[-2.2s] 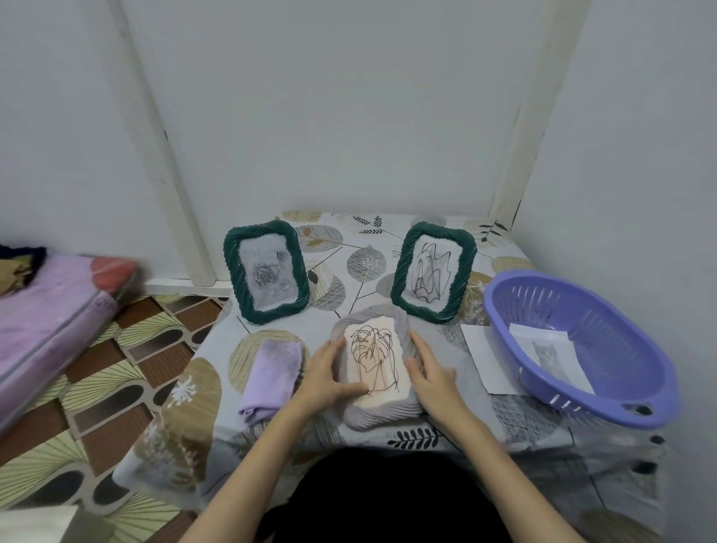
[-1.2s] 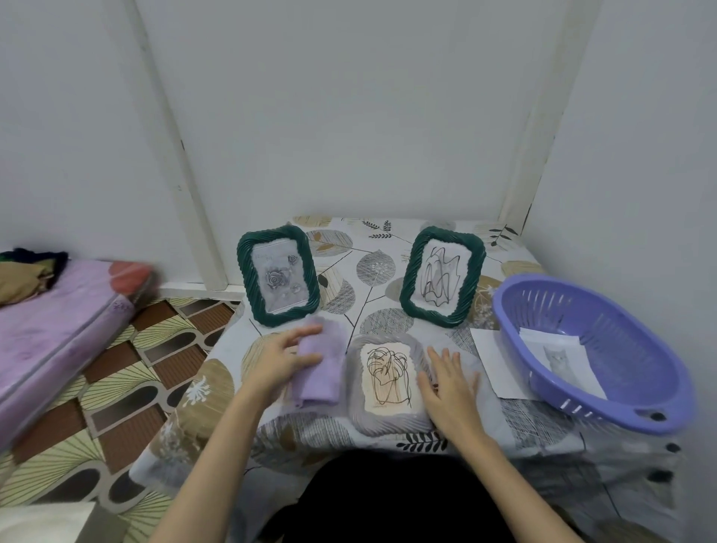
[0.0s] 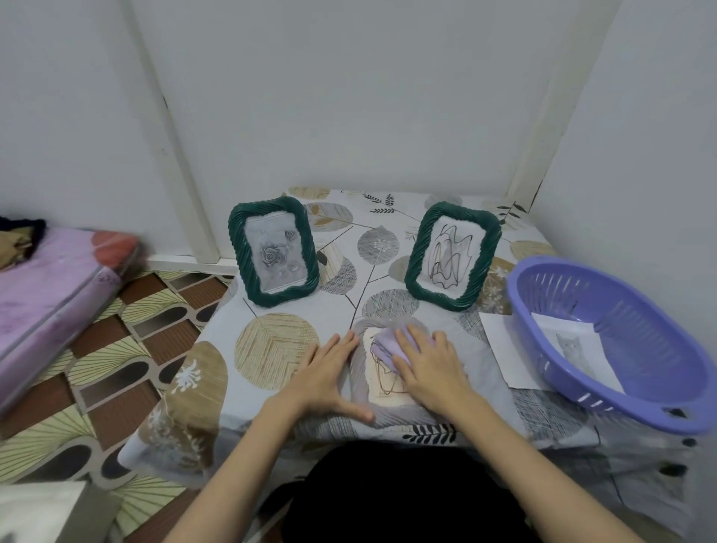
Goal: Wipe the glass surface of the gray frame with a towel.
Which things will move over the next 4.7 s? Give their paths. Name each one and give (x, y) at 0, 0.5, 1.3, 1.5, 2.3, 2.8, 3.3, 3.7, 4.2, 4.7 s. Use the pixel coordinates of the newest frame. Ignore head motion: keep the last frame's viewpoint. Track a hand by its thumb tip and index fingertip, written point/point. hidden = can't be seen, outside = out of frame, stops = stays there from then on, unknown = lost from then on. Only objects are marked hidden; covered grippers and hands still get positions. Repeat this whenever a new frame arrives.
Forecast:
purple towel: (392, 347) (398, 348) (403, 351) (395, 352) (401, 355) (395, 382) (404, 387) (401, 380) (391, 372) (390, 364)
left hand: (376, 421)/(360, 333) (356, 350)/(357, 333) (364, 356)/(357, 328) (363, 357)/(356, 328) (390, 410)/(364, 342) (390, 428)/(361, 341) stops
right hand: (395, 357)/(395, 324) (396, 359)/(391, 339) (402, 357)/(399, 348) (388, 367)/(383, 354) (395, 366)/(389, 353) (383, 394)/(374, 386) (392, 385)/(388, 363) (389, 381)/(390, 361) (369, 369)/(371, 359) (371, 354)/(372, 342)

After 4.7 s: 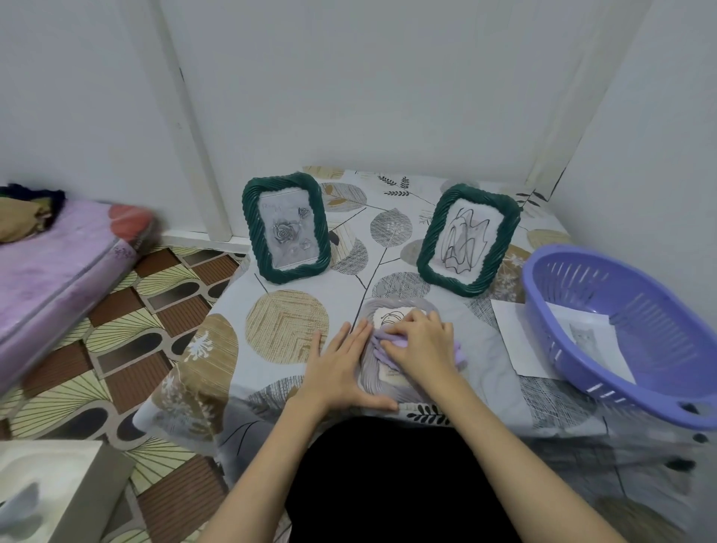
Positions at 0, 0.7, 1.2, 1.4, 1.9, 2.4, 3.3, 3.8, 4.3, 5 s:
purple towel: (399, 345) (435, 359) (416, 326) (406, 334) (398, 321) (395, 331) (419, 362) (415, 364) (444, 376) (442, 335)
right hand: (380, 334)/(382, 322) (420, 342)/(419, 334) (399, 309)/(399, 300) (389, 322)/(390, 317) (374, 305)/(374, 301) (380, 325)/(376, 310) (402, 357)/(394, 350) (395, 354)/(388, 352) (434, 362)/(429, 360) (424, 319)/(420, 316)

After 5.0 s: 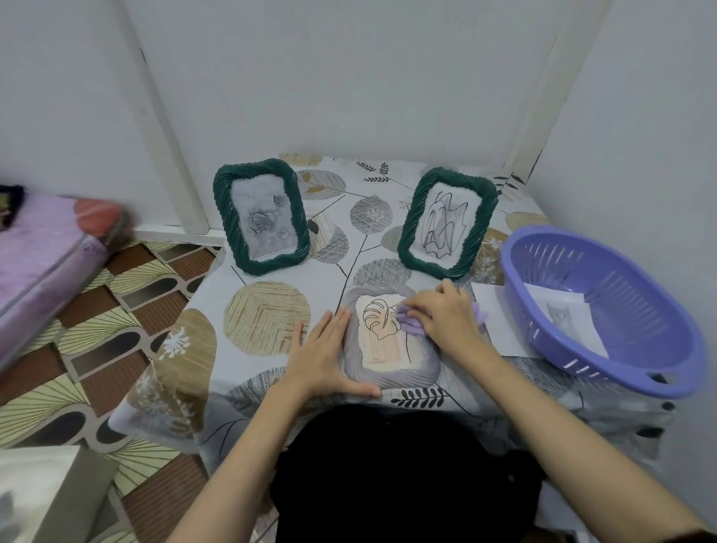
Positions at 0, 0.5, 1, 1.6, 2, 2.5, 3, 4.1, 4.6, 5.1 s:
gray picture frame: (388, 336) (388, 336) (388, 336) (388, 336) (388, 336) (388, 337) (390, 325) (364, 221) (356, 208) (354, 207)
purple towel: (423, 319) (382, 319) (423, 358) (414, 335) (283, 335) (272, 335) stops
left hand: (381, 394)/(348, 306) (384, 400)/(348, 305) (384, 398)/(349, 306) (388, 305)/(388, 284) (275, 316)/(289, 283) (365, 332)/(349, 301) (366, 330)/(359, 274) (342, 222)/(346, 175) (337, 207)/(339, 164) (336, 206)/(337, 165)
right hand: (405, 305)/(401, 302) (357, 307)/(353, 299) (405, 347)/(401, 338) (420, 337)/(414, 305) (406, 341)/(408, 304) (421, 340)/(432, 324) (426, 346)/(439, 309) (398, 209)/(397, 167) (385, 197)/(382, 161) (383, 194)/(380, 160)

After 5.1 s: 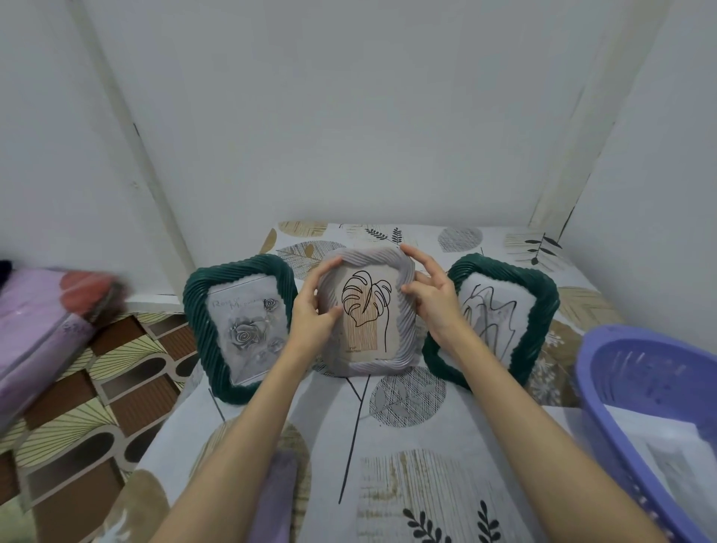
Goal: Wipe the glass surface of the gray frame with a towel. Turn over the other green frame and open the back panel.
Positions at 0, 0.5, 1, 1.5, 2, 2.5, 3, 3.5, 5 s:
green picture frame: (494, 320) (494, 320) (493, 333) (471, 427) outside outside outside outside outside
brown cardboard back panel: hidden hidden hidden hidden (489, 530) outside outside outside (436, 525)
left hand: (343, 309)/(343, 260) (367, 295)/(366, 249) (461, 345)/(460, 290) (429, 421)/(404, 337) (475, 499)/(469, 451) outside/(422, 441) outside/(384, 455) outside/(383, 458) outside
right hand: (403, 290)/(398, 249) (454, 290)/(443, 250) (522, 366)/(536, 303) (529, 415)/(535, 348) (541, 474)/(546, 444) (532, 500)/(520, 434) (454, 505)/(472, 434) (454, 523)/(453, 456) outside

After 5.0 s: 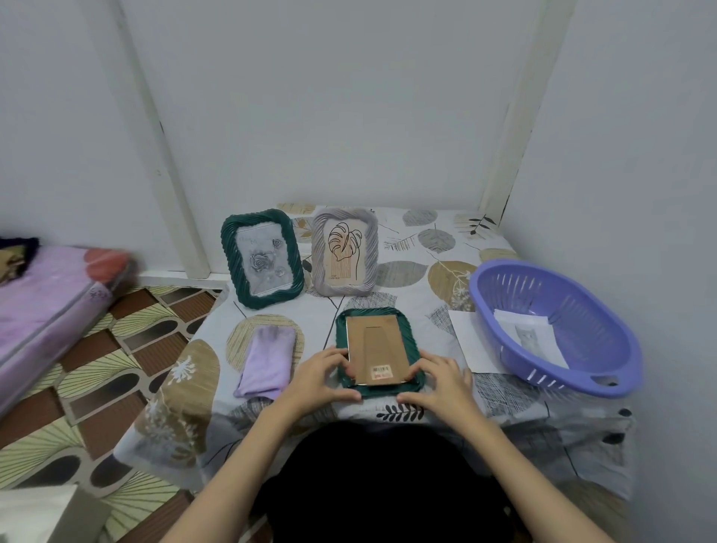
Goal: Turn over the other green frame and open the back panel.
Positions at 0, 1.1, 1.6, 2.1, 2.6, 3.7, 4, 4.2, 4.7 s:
green picture frame: (378, 352) (378, 351) (360, 350) stops
brown cardboard back panel: (376, 349) (377, 350) (375, 347) (376, 343) (379, 341) (423, 353) (420, 351) (425, 358) (425, 358)
left hand: (367, 402)/(353, 378) (361, 394)/(359, 390) (351, 359)/(346, 337) (345, 357)/(348, 339) (349, 356)/(349, 342) (321, 348)/(329, 327) (336, 353)/(325, 324) (344, 362)/(329, 324) (338, 354)/(332, 323)
right hand: (394, 397)/(406, 374) (398, 400)/(406, 387) (359, 367)/(405, 345) (368, 355)/(400, 351) (377, 347)/(404, 340) (413, 375)/(443, 369) (407, 370)/(436, 372) (375, 376)/(387, 350) (364, 382)/(371, 357)

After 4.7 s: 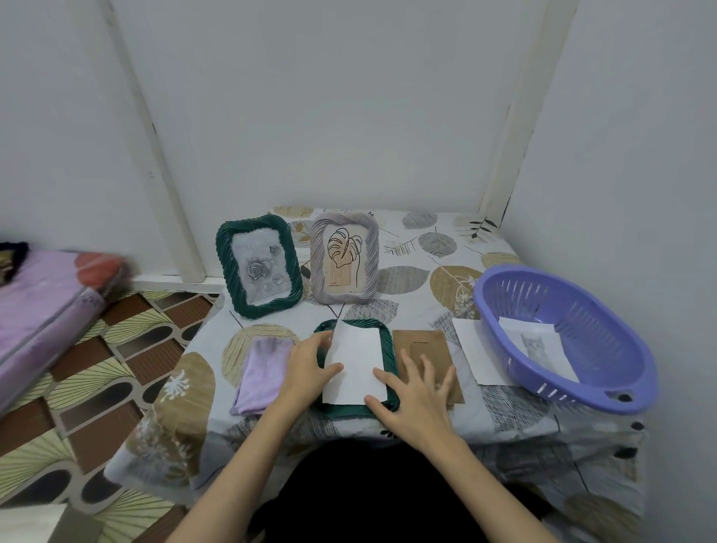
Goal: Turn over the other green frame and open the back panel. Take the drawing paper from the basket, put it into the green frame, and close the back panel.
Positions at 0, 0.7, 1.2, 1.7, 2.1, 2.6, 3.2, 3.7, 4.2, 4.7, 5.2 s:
white paper sheet: (354, 363) (413, 320) (466, 335) (490, 350) (481, 358) stops
paper with gray drawing: (537, 348) (537, 348) (537, 348) (537, 348) (537, 348) (533, 353) (478, 270) (368, 344) (355, 361) (355, 365) (357, 369)
purple plastic basket: (565, 339) (564, 333) (583, 325) (577, 325) (560, 332) (553, 336) (562, 336) stops
left hand: (339, 367)/(333, 334) (406, 327)/(402, 284) (458, 346)/(444, 311) (496, 377)/(477, 334) (493, 311)/(489, 293) (494, 317)/(487, 293) (461, 249)/(476, 242) (345, 341)/(347, 323) (338, 381)/(335, 357) (342, 385)/(335, 355) (343, 390)/(333, 351)
right hand: (367, 397)/(373, 369) (512, 371)/(505, 336) (556, 340)/(549, 304) (538, 346)/(532, 308) (514, 356)/(504, 330) (559, 368)/(580, 334) (480, 297)/(494, 299) (394, 353)/(386, 330) (376, 378)/(367, 361) (378, 378)/(367, 367) (377, 382)/(371, 371)

